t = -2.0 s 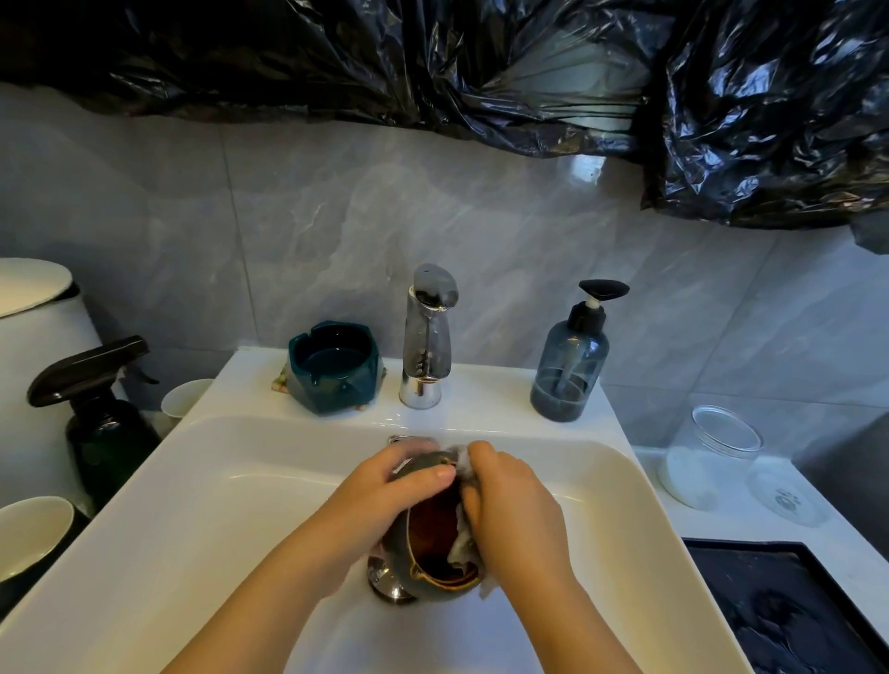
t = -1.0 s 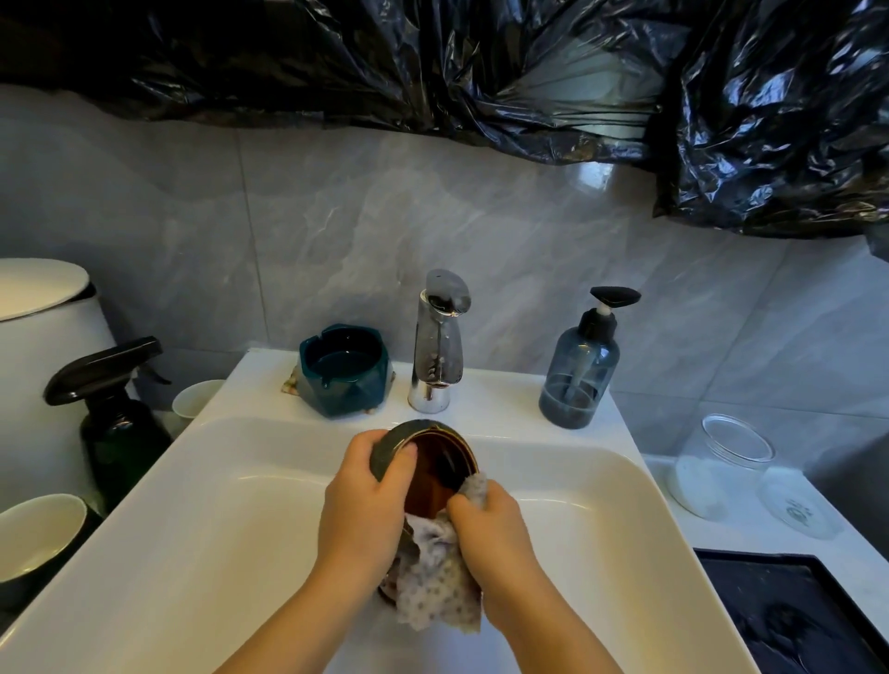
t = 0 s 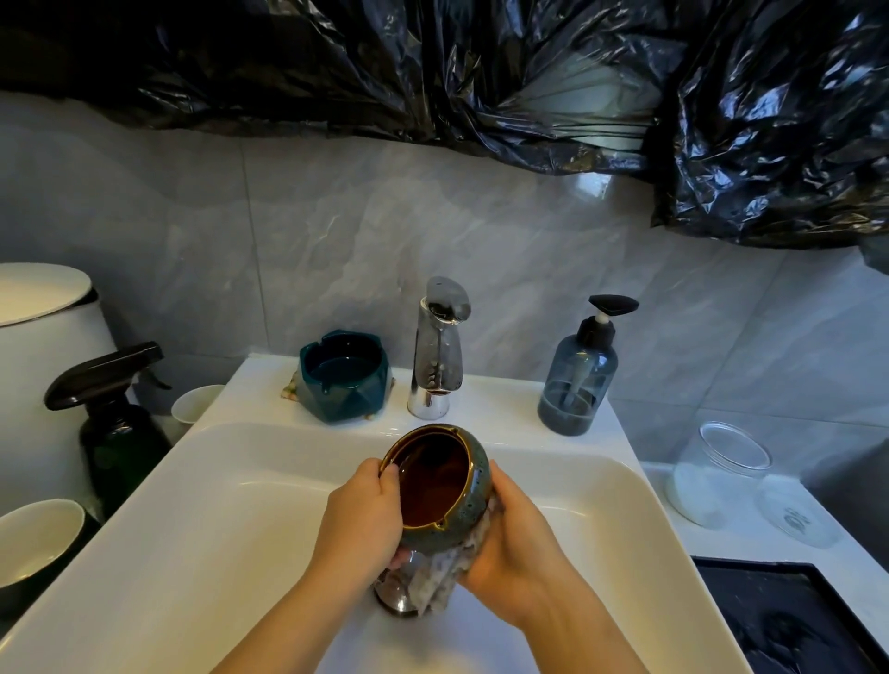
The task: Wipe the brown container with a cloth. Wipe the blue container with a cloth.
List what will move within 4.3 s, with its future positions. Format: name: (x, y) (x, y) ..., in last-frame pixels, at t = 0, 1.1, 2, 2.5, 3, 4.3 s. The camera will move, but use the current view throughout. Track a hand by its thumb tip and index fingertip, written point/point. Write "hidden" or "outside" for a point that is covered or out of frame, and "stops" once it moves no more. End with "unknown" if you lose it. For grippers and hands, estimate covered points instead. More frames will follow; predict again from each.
round brown ceramic container: (436, 486) (846, 556) (824, 635) stops
faceted teal-blue ceramic container: (343, 375) (343, 375) (343, 375) (343, 375) (343, 375) (413, 463)
gray dotted cloth: (447, 567) outside outside outside (655, 575) (484, 509)
left hand: (386, 456)/(401, 476) (820, 534)/(759, 522) (796, 628)/(769, 612) (820, 587)/(795, 580) (538, 507)/(549, 503) (431, 486)/(426, 466)
right hand: (486, 466)/(430, 476) outside outside outside (635, 490)/(611, 507) (487, 450)/(472, 445)

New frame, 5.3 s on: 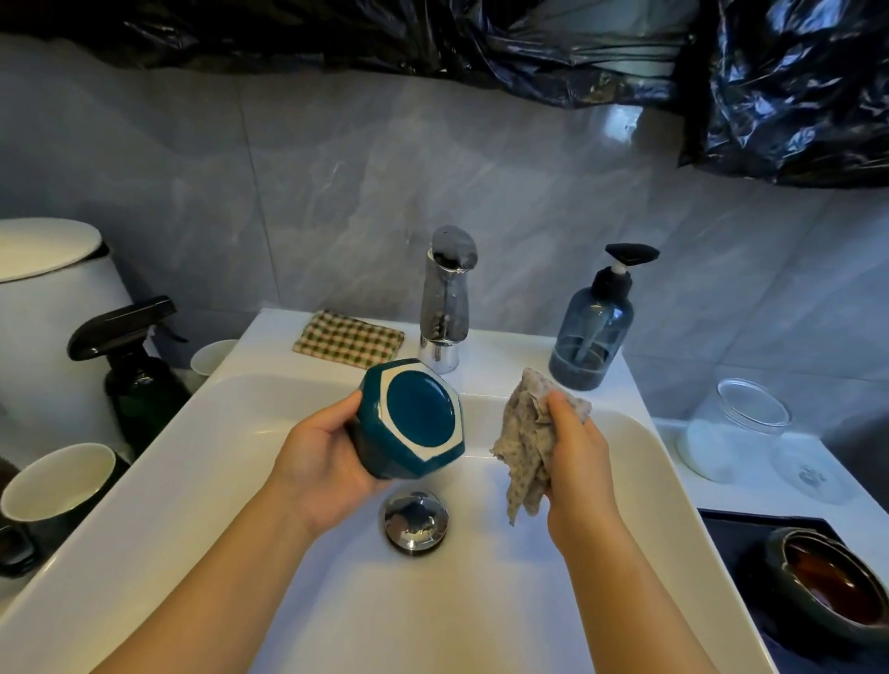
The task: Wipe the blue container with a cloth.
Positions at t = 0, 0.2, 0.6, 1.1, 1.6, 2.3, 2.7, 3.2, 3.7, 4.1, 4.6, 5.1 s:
faceted teal-blue ceramic container: (407, 420) (417, 444) (433, 469) (434, 462) (420, 472) (437, 466) (440, 453) (445, 451) (436, 451) (441, 445) (457, 451) (460, 482)
gray dotted cloth: (528, 442) (466, 420) (456, 414) (465, 438) (439, 409) (472, 428) (470, 500) (476, 499) (469, 435) (478, 510) (472, 522) (487, 568)
left hand: (376, 392)/(408, 381) (400, 407)/(429, 411) (450, 441)/(453, 444) (444, 446)/(444, 451) (440, 435)/(447, 435) (441, 390)/(448, 437) (436, 385)/(431, 435) (430, 391)/(446, 430) (432, 395)/(448, 438) (415, 385)/(438, 422) (418, 388)/(453, 413) (470, 408)/(473, 424)
right hand: (549, 389)/(532, 389) (473, 393)/(446, 386) (450, 424)/(424, 394) (462, 407)/(443, 387) (453, 415)/(409, 385) (460, 404)/(439, 388) (457, 410)/(446, 399) (468, 392)/(450, 393) (475, 391)/(468, 372) (483, 393)/(458, 396) (505, 414)/(471, 418) (498, 420)/(478, 439)

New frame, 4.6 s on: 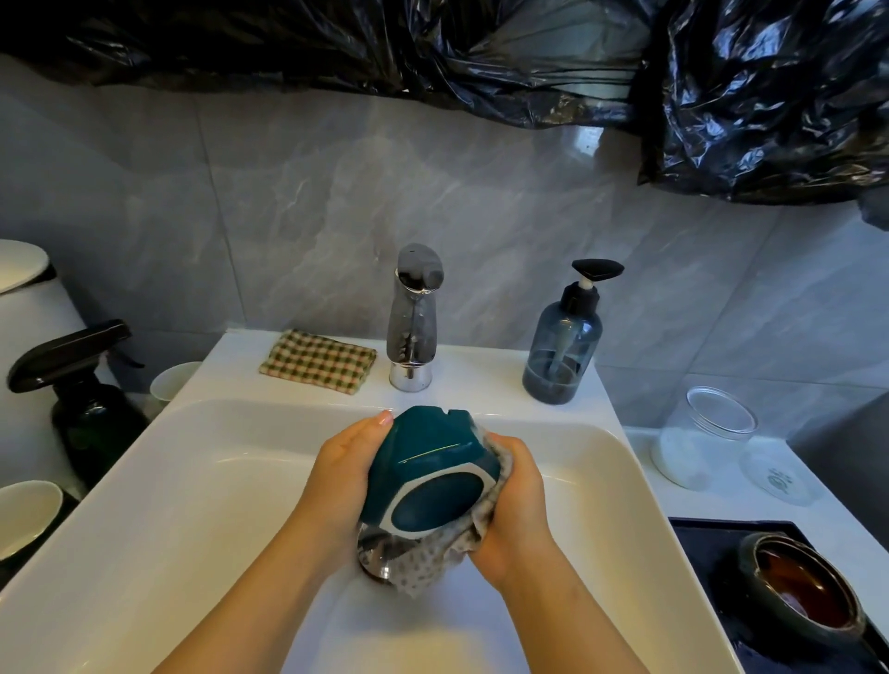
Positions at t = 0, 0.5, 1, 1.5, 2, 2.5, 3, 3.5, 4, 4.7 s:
faceted teal-blue ceramic container: (429, 472) (432, 506) (423, 462) (433, 509) (413, 470) (406, 465) (426, 461) (430, 455) (421, 451) (450, 467)
gray dotted cloth: (444, 548) (461, 596) (433, 554) (484, 572) (427, 463) (424, 452) (472, 484) (476, 498) (466, 478) (479, 529)
left hand: (388, 410)/(424, 434) (439, 430)/(444, 445) (406, 419)/(416, 405) (444, 528)/(434, 455) (447, 490)/(428, 434) (448, 499)/(421, 439) (442, 504)/(427, 446) (444, 492)/(420, 438) (447, 492)/(417, 440) (456, 502)/(433, 415)
right hand: (477, 433)/(442, 439) (470, 440)/(450, 460) (477, 417)/(437, 430) (459, 437)/(448, 455) (423, 433)/(412, 402) (418, 442)/(412, 400) (460, 413)/(454, 393) (474, 397)/(455, 391) (467, 409)/(450, 390) (476, 417)/(453, 419)

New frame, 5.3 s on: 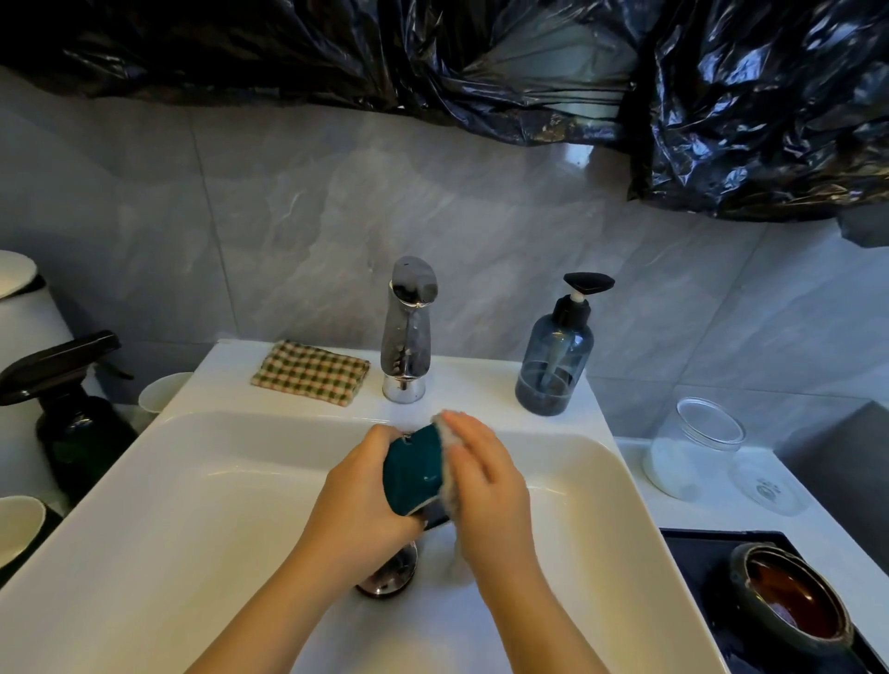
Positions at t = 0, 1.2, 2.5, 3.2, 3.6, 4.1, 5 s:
faceted teal-blue ceramic container: (417, 472) (435, 474) (434, 480) (450, 467) (443, 480) (420, 478) (424, 516)
gray dotted cloth: (449, 475) (471, 537) (469, 540) (460, 549) (456, 550) (458, 551) (467, 540)
left hand: (444, 509)/(425, 448) (449, 508)/(428, 441) (430, 508)/(436, 454) (477, 510)/(443, 433) (451, 528)/(451, 464) (401, 466)/(410, 446) (423, 501)/(417, 414)
right hand: (453, 422)/(442, 405) (479, 422)/(458, 411) (471, 426)/(450, 425) (488, 444)/(453, 445) (472, 427)/(436, 438) (456, 446)/(452, 416) (459, 439)/(431, 450)

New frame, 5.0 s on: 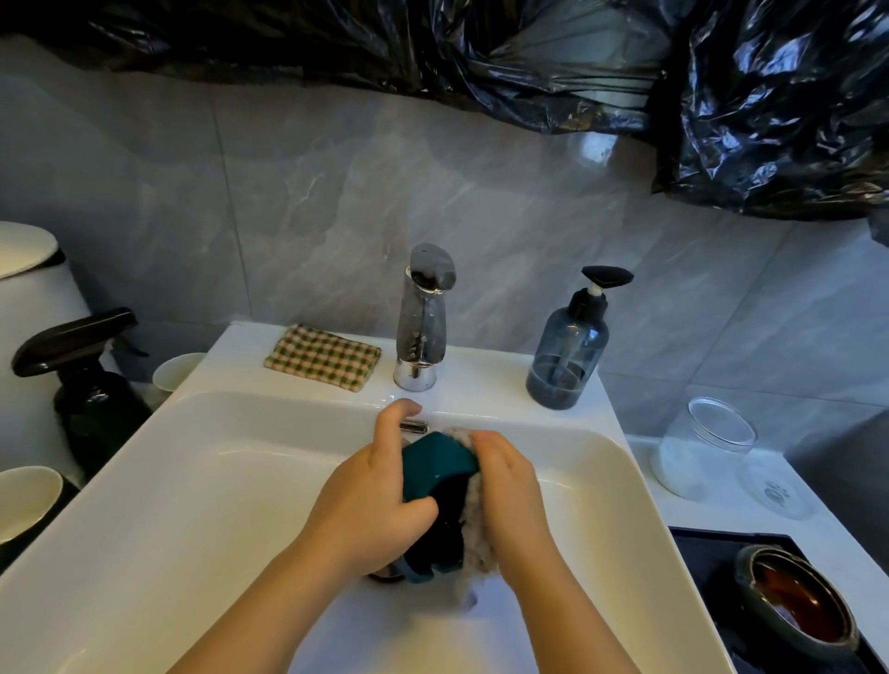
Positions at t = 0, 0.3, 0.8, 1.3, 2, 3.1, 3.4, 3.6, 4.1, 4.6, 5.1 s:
faceted teal-blue ceramic container: (433, 503) (414, 485) (424, 457) (422, 458) (399, 494) (415, 463) (412, 482) (422, 470) (395, 476) stops
gray dotted cloth: (475, 528) (448, 548) (460, 526) (462, 528) (427, 457) (412, 504) (410, 524) (420, 512) (398, 504) (410, 492) (412, 495)
left hand: (433, 488)/(430, 401) (393, 463)/(380, 420) (392, 465)/(402, 443) (382, 471)/(394, 444) (392, 450)/(388, 434) (405, 423)/(394, 436) (409, 429)/(394, 452) (426, 431)/(406, 429) (374, 421)/(368, 429) (377, 422)/(371, 431) (382, 437)/(371, 427)
right hand: (470, 428)/(442, 438) (463, 427)/(433, 435) (493, 429)/(438, 424) (476, 423)/(431, 427) (384, 468)/(396, 466) (370, 511)/(373, 452) (366, 544)/(384, 517) (374, 506)/(391, 484) (370, 530)/(371, 489) (383, 563)/(387, 536) (392, 573)/(387, 536)

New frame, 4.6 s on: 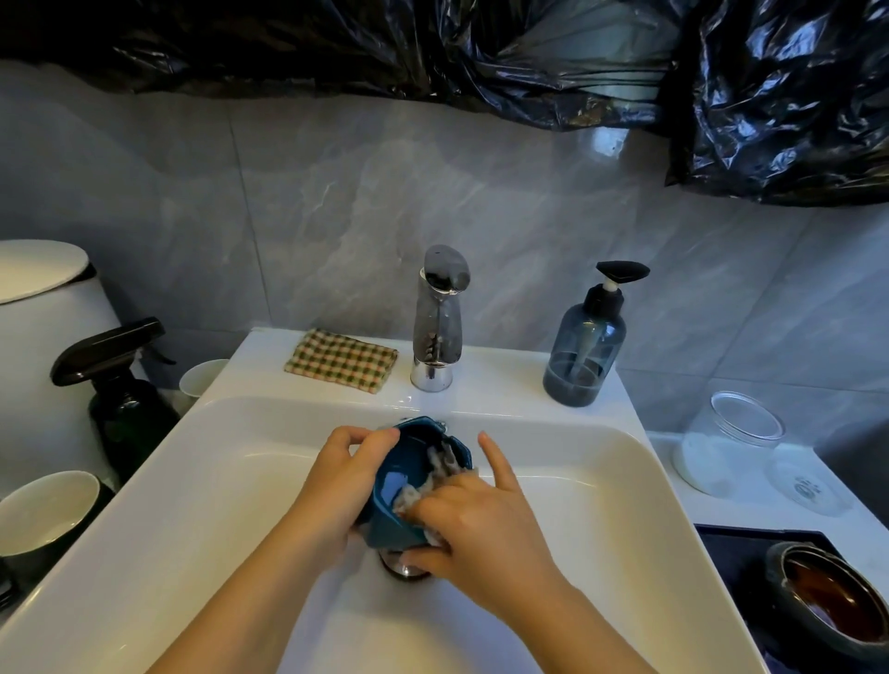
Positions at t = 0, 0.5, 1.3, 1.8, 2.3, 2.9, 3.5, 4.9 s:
faceted teal-blue ceramic container: (413, 481) (414, 480) (429, 469) (420, 481) (419, 485) (414, 489) (405, 489) (415, 488)
gray dotted cloth: (431, 491) (433, 494) (427, 499) (419, 504) (419, 500) (412, 501) (433, 508) (416, 481)
left hand: (396, 422)/(391, 431) (401, 437)/(390, 427) (416, 445)/(388, 407) (403, 438)/(395, 425) (407, 437)/(394, 430) (406, 434)/(389, 424) stops
right hand: (406, 561)/(409, 535) (416, 571)/(410, 535) (386, 595)/(395, 544) (374, 526)/(399, 471) (375, 525)/(403, 457) (385, 527)/(404, 472) (425, 520)/(413, 470) (406, 578)/(395, 510)

